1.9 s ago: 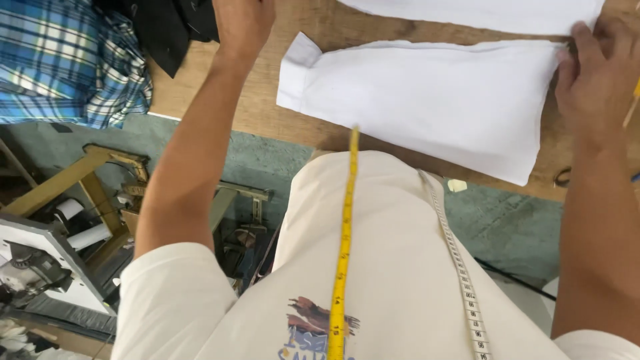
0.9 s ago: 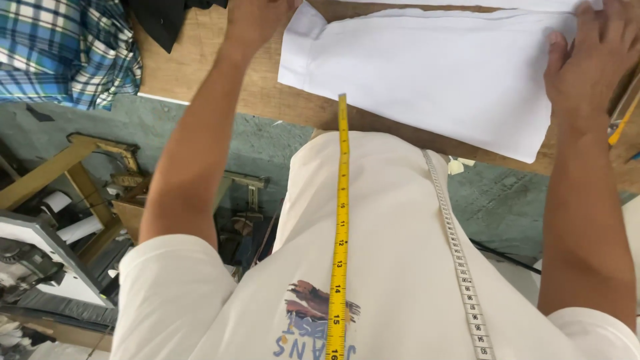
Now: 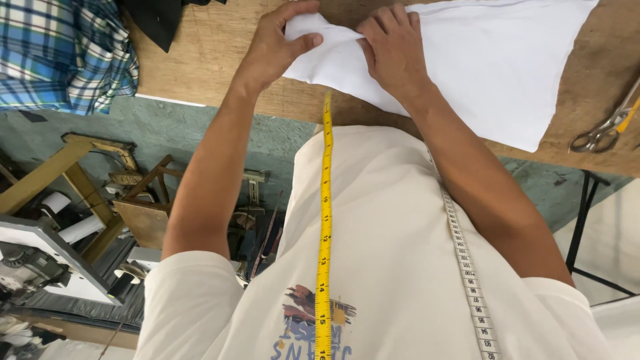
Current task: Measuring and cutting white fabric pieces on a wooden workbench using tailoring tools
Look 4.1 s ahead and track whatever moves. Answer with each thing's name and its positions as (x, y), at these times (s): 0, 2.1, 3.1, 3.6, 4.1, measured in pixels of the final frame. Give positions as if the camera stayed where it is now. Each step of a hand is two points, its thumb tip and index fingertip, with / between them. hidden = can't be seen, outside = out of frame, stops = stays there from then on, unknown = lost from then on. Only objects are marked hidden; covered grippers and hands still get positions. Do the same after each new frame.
white fabric sleeve: (450, 65) (407, 56) (430, 60) (419, 44) (443, 40)
left hand: (318, 36)/(320, 9) outside unknown

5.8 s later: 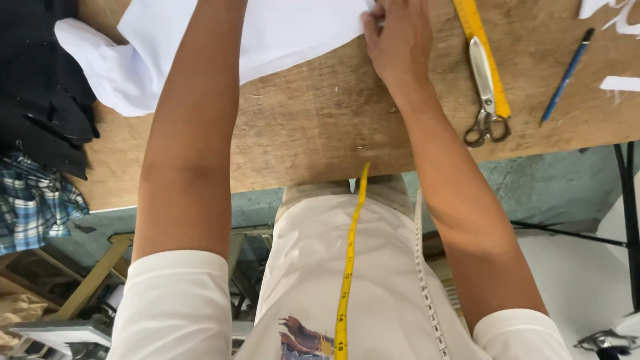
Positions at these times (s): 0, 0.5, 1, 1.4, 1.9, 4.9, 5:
white fabric sleeve: (265, 35) (263, 31) (276, 52) (297, 157) (320, 137) (325, 128) (325, 128)
right hand: (366, 13)/(382, 7) (360, 23)/outside (445, 42)/(436, 35) (438, 81)/(436, 76) (423, 74)/(437, 70) unknown

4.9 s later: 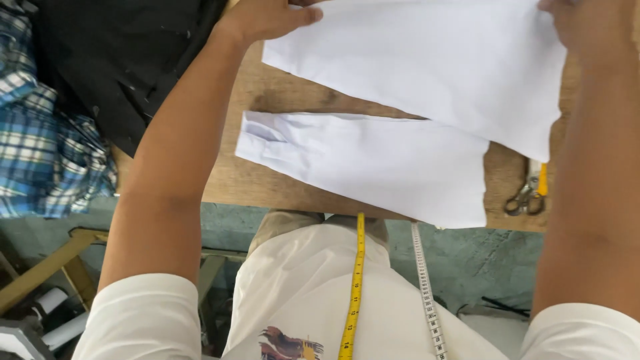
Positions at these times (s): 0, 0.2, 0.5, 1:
white fabric sleeve: (430, 58) (420, 64) (413, 74) (460, 28)
left hand: (319, 22)/(303, 6) (289, 21)/(287, 24) (296, 48)/(300, 41) (227, 7)/outside

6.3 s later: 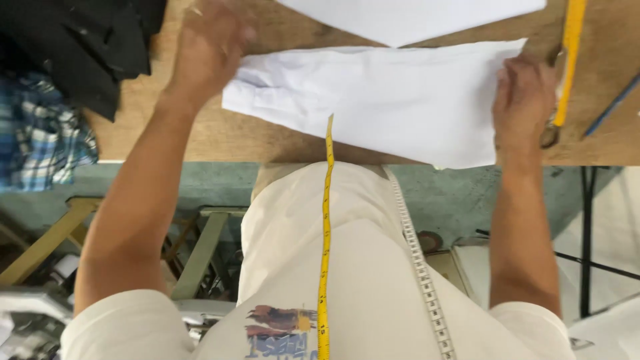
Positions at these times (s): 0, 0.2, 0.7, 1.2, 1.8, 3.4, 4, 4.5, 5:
white fabric sleeve: (375, 100) (380, 107) (380, 110) (369, 97) (376, 96) outside outside outside outside
left hand: (264, 47)/(262, 33) (258, 74)/(261, 67) (263, 66)/(256, 56) (244, 55)/(237, 50) (233, 60)/(226, 52) outside outside outside outside
right hand: (512, 68)/(511, 62) (500, 63)/(507, 49) (508, 84)/(509, 80) (508, 55)/(524, 58) (532, 61)/(548, 59) outside outside outside outside

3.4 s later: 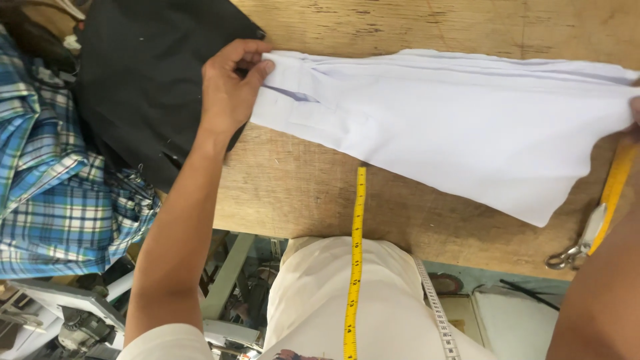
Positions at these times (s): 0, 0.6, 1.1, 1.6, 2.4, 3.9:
white fabric sleeve: (440, 125) (437, 119) (419, 119) (424, 115) stops
left hand: (268, 62)/(267, 47) (257, 57)/(257, 44) (252, 57)/(251, 49) (277, 61)/(269, 43) (601, 76)/(611, 69) (581, 66)/(609, 42)
right hand: (635, 97)/(638, 96) (636, 83)/outside (596, 116)/(613, 111) outside (627, 248)/outside outside

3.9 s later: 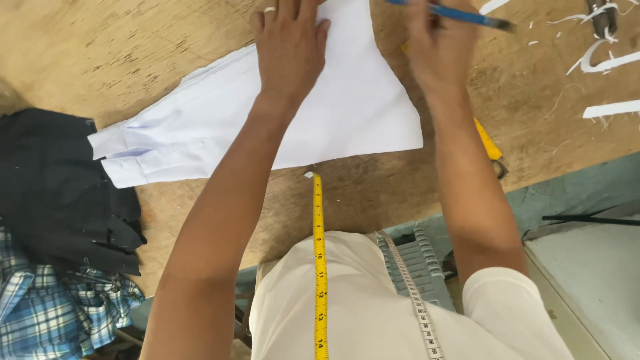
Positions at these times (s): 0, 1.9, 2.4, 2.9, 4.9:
white fabric sleeve: (280, 112) (284, 104) (262, 124) (258, 133) (261, 222)
blue pencil: (455, 14) (333, 62) (242, 131) (217, 153) hidden
left hand: (323, 21)/outside (152, 136)/(149, 138) (174, 137)/(171, 144) (168, 116)/(160, 150) unknown
right hand: outside (344, 52)/(336, 46) (250, 121)/(242, 112) (229, 148)/(218, 132) unknown

